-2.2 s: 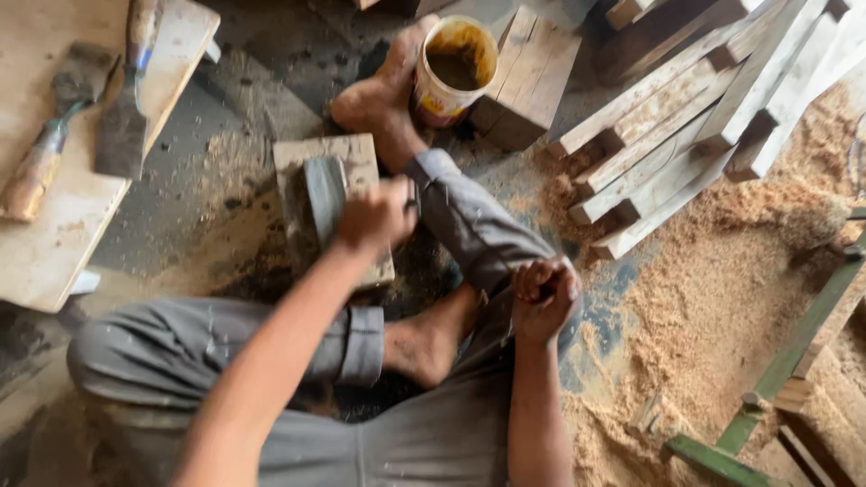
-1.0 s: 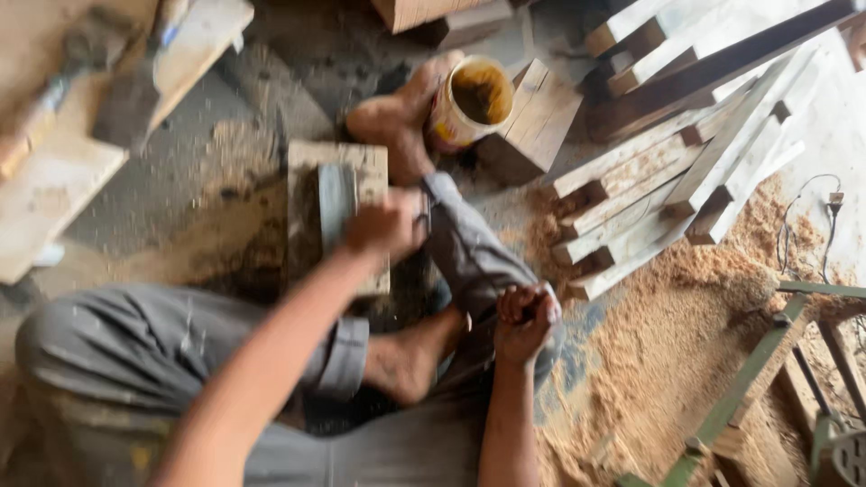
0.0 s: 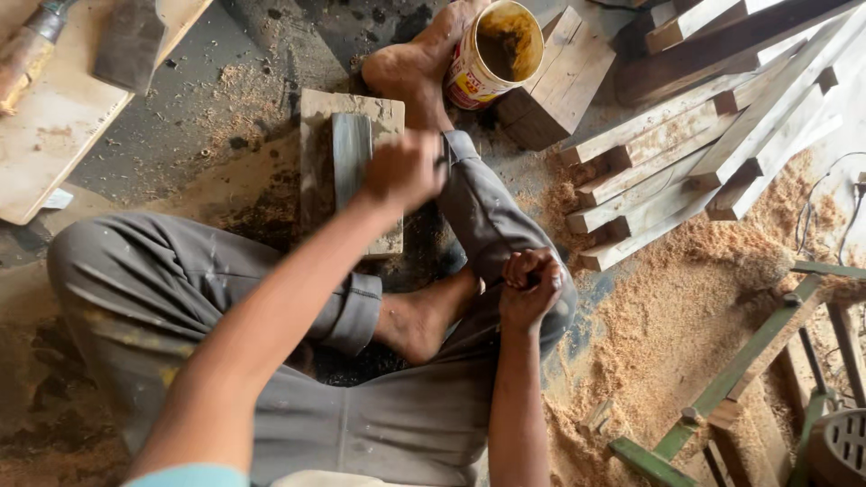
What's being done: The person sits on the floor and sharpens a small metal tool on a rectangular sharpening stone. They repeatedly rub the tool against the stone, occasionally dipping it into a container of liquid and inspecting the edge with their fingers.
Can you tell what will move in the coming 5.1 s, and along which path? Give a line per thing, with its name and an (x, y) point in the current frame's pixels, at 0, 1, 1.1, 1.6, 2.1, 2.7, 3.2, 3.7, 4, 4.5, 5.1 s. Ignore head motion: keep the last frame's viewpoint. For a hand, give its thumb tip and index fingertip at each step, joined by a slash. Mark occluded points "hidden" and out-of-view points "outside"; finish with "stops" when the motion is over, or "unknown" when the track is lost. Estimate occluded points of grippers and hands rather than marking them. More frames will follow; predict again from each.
small flat metal chisel blade: (441, 162) (445, 154) (443, 111) (437, 190) (440, 173) (436, 171) (436, 174) (440, 171) (428, 152) (432, 153) (431, 130)
left hand: (441, 157)/(430, 152) (446, 160)/(437, 142) (451, 115)/(436, 115) (436, 183)/(428, 187) (437, 165)/(434, 171) (440, 167)/(430, 166) (432, 163)/(425, 166) (435, 159)/(431, 163) (421, 135)/(417, 145) (429, 136)/(426, 146) (427, 119)/(423, 129)
right hand: (561, 262)/(529, 268) (575, 288)/(536, 290) (548, 262)/(520, 265) (442, 176)/(438, 198) (447, 160)/(444, 183) (441, 153)/(436, 172) (442, 160)/(435, 179) (448, 161)/(441, 182) (434, 137)/(426, 160) (439, 135)/(429, 156) (445, 108)/(433, 125)

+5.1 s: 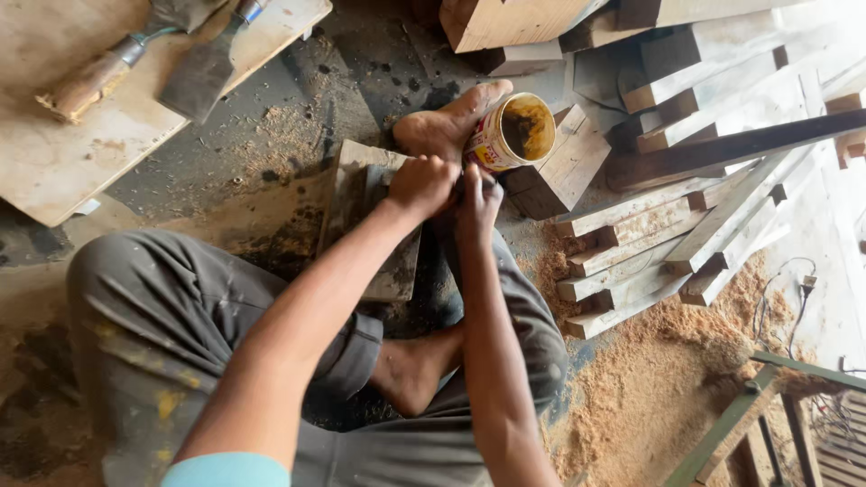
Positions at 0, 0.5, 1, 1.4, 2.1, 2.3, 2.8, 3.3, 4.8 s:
small flat metal chisel blade: (459, 183) (456, 184) (447, 178) (455, 261) (459, 207) (457, 208) (458, 211) (442, 196) (450, 202)
left hand: (456, 172)/(449, 180) (449, 167)/(444, 179) (443, 166)/(440, 167) (444, 239)/(442, 242) (451, 194)/(446, 195) (455, 204)/(447, 205) (451, 193)/(447, 205) (439, 180)/(435, 187) (444, 190)/(438, 192)
right hand: (477, 167)/(464, 179) (473, 171)/(472, 179) (462, 163)/(450, 182) (470, 236)/(462, 259) (478, 196)/(464, 211) (472, 194)/(463, 216) (475, 196)/(465, 210) (459, 180)/(450, 200) (467, 188)/(454, 206)

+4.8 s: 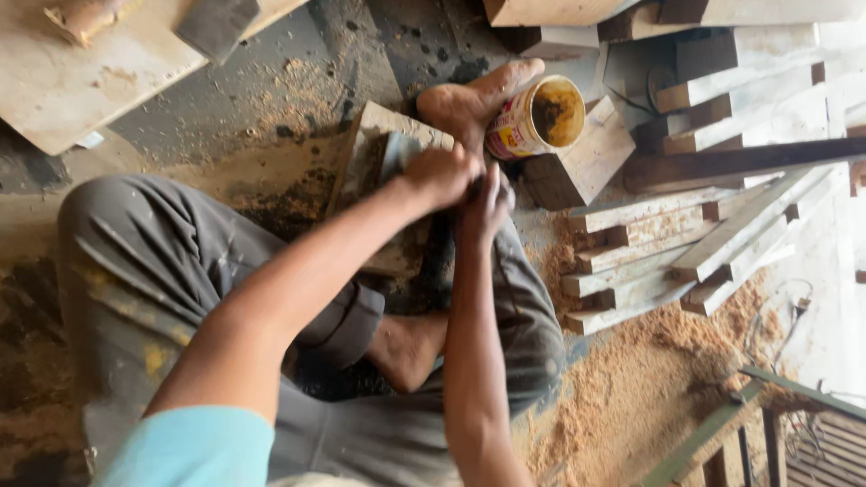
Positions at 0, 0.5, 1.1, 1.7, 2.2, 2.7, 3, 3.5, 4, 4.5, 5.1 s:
small flat metal chisel blade: (478, 183) (477, 204) (494, 195) (463, 242) (466, 271) (468, 290) (468, 296) (467, 295) (474, 293) (492, 343) (498, 345)
left hand: (472, 170)/(467, 171) (465, 194)/(465, 196) (494, 172)/(490, 171) (434, 243)/(439, 225) (485, 326)/(501, 297) (499, 313)/(501, 289) (501, 308)/(501, 286) (494, 295)/(491, 276) (502, 299)/(480, 276) (519, 350)/(506, 325) (526, 354)/(508, 335)
right hand: (497, 170)/(481, 188) (494, 197)/(488, 203) (516, 184)/(499, 202) (516, 253)/(492, 238) (473, 285)/(448, 252) (461, 292)/(444, 268) (449, 286)/(445, 270) (452, 307)/(441, 290) (456, 323)/(442, 297) (461, 318)/(451, 306) (463, 323)/(453, 304)

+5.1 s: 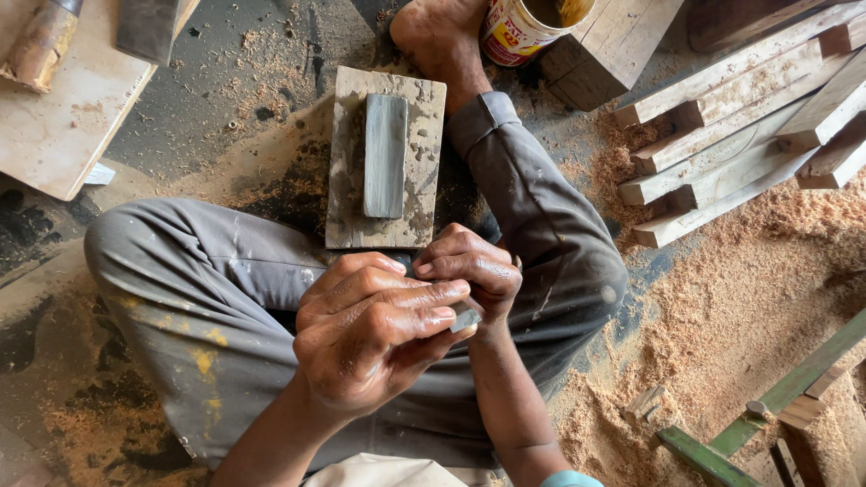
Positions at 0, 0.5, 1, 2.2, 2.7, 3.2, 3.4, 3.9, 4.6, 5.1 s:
small flat metal chisel blade: (459, 315) (454, 295) (458, 287) (429, 337) (398, 253) (445, 170) (448, 152) (421, 116) (451, 162) (442, 165)
left hand: (476, 327)/(437, 318) (467, 307)/(437, 305) (475, 291)/(448, 291) (472, 338)/(455, 320) (420, 262)/(419, 247) (379, 180)/(338, 121) (405, 243)/(375, 142) (404, 232)/(380, 147) (410, 233)/(385, 155) (406, 231)/(385, 163)
right hand: (426, 293)/(423, 269) (421, 295)/(415, 275) (432, 295)/(406, 286) (410, 305)/(402, 267) (426, 270)/(417, 266) (431, 175)/(434, 162) (421, 162)/(426, 149) (423, 119)/(430, 115) (451, 175)/(454, 168) (438, 147)/(454, 150)

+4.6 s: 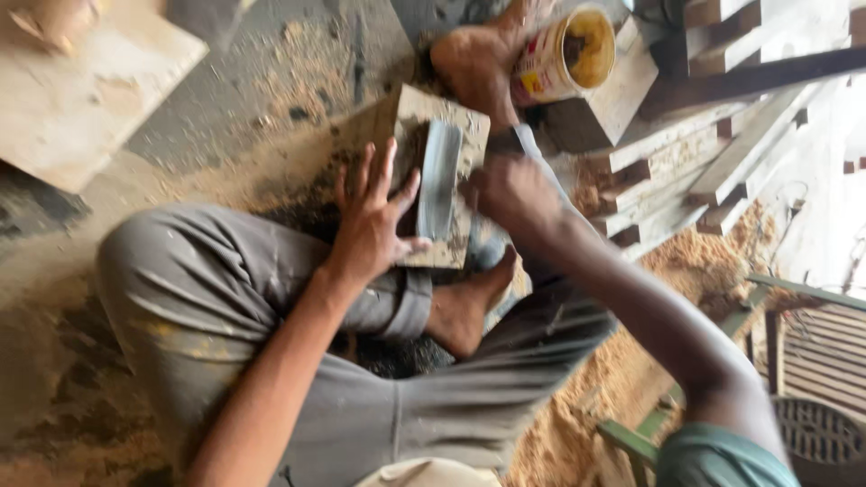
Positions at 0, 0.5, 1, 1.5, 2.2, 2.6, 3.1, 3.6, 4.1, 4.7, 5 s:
small flat metal chisel blade: (474, 191) (471, 193) (469, 195) (466, 198) hidden hidden hidden (463, 227) (457, 221) (449, 214) (470, 212)
left hand: (434, 254)/(422, 175) (429, 252)/(414, 182) (425, 256)/(418, 184) (430, 259)/(419, 186) (429, 267)/(420, 194) (430, 260)/(420, 190) (426, 261)/(413, 195) (430, 253)/(414, 183) (425, 243)/(402, 172) stops
right hand: (473, 203)/(475, 197) (465, 175)/(478, 180) (474, 240)/(473, 232) (457, 210)/(460, 194) (472, 204)/(470, 200) (471, 196)/(467, 192) (469, 228)/(462, 217) (456, 226)/(450, 213) (455, 201)/(455, 192) (449, 206)/(446, 190) (436, 217)/(436, 207)

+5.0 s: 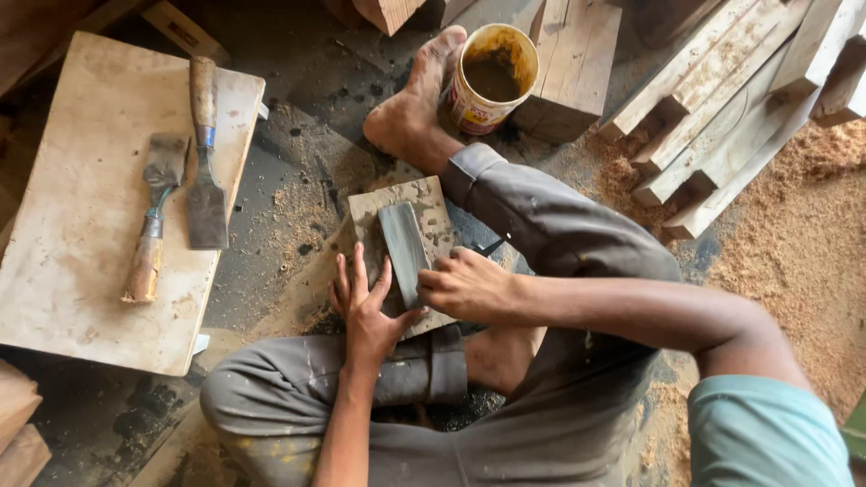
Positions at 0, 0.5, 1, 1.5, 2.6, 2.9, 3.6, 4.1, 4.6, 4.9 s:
small flat metal chisel blade: (468, 261) (417, 215) hidden hidden (416, 250) (426, 366) (479, 404) (449, 303) (464, 194) (461, 189)
left hand: (427, 316)/(392, 262) (428, 320)/(390, 264) (424, 313)/(387, 260) (423, 311)/(388, 256) (425, 308)/(389, 259) (426, 307)/(388, 258) (431, 306)/(390, 251) (430, 302)/(392, 249) stops
right hand: (438, 281)/(435, 274) (421, 238)/(421, 235) (429, 272)/(424, 265) (436, 246)/(440, 244) (415, 255)/(409, 241) (455, 380)/(415, 363) (510, 448)/(455, 418) (415, 334)/(407, 310) (419, 221)/(414, 207) (418, 216)/(410, 201)

